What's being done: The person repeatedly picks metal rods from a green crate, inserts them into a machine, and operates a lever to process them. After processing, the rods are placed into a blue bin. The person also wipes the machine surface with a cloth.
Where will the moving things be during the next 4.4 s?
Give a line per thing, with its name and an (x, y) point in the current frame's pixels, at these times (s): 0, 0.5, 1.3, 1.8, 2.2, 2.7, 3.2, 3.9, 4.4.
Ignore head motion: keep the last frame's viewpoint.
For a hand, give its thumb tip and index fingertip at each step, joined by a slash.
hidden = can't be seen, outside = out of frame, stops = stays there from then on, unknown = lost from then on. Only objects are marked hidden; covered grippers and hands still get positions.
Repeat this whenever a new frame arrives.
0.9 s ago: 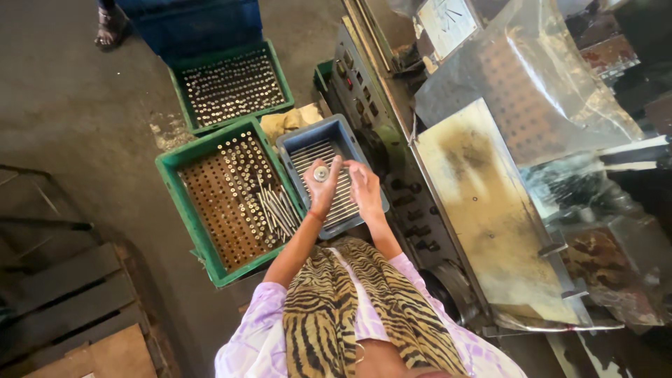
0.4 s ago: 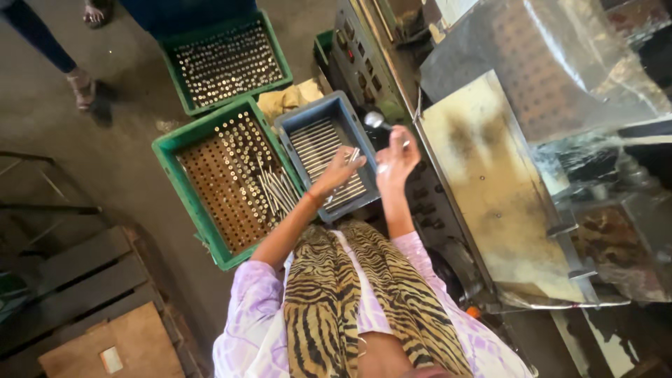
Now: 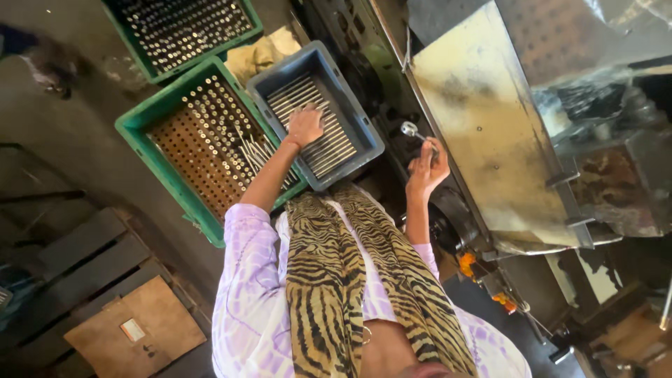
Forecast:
yellow cloth: (260, 55) (260, 55) (260, 55) (256, 59) (279, 28) (371, 145) (380, 145) (376, 163) (399, 169)
metal ring gauge with handle: (411, 130) (393, 146) hidden hidden (328, 162) stops
left hand: (324, 122)/(322, 115) (307, 130)/(302, 127) (285, 65)/(283, 62) (253, 76)/(247, 74) (246, 28)/(248, 29) (368, 128)/(373, 124) (363, 123)/(367, 116) (367, 141)/(377, 127) (399, 168)/(401, 151)
right hand: (428, 142)/(427, 139) (404, 156)/(406, 152) (310, 168)/(315, 151) (310, 165)/(318, 163) (313, 152)/(320, 131) (360, 125)/(371, 115) (348, 153)/(348, 135) (359, 162)/(392, 143) (378, 160)/(393, 151)

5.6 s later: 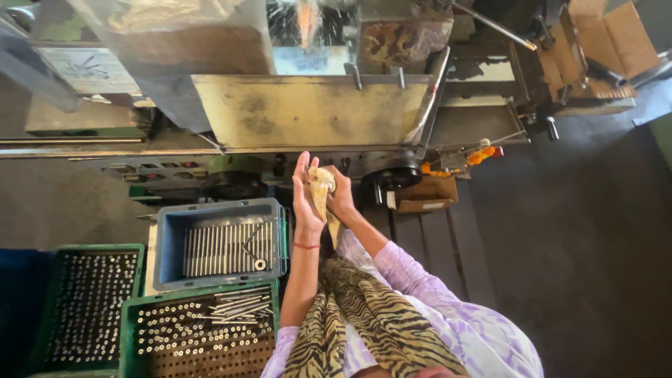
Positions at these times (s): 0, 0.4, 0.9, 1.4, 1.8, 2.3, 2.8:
yellow cloth: (322, 192) (328, 167) (305, 195) (320, 167) (371, 116) (295, 209) (316, 181)
left hand: (294, 175)/(306, 155) (310, 188)/(317, 173) (302, 196)/(303, 201) (324, 176)/(324, 161) (333, 158)/(325, 133) (354, 147)/(355, 129) (362, 160)/(371, 141)
right hand: (313, 184)/(315, 171) (328, 198)/(327, 170) (305, 234)/(305, 197) (324, 162)/(322, 156) (370, 114)/(366, 108) (287, 221)/(288, 205) (304, 198)/(300, 174)

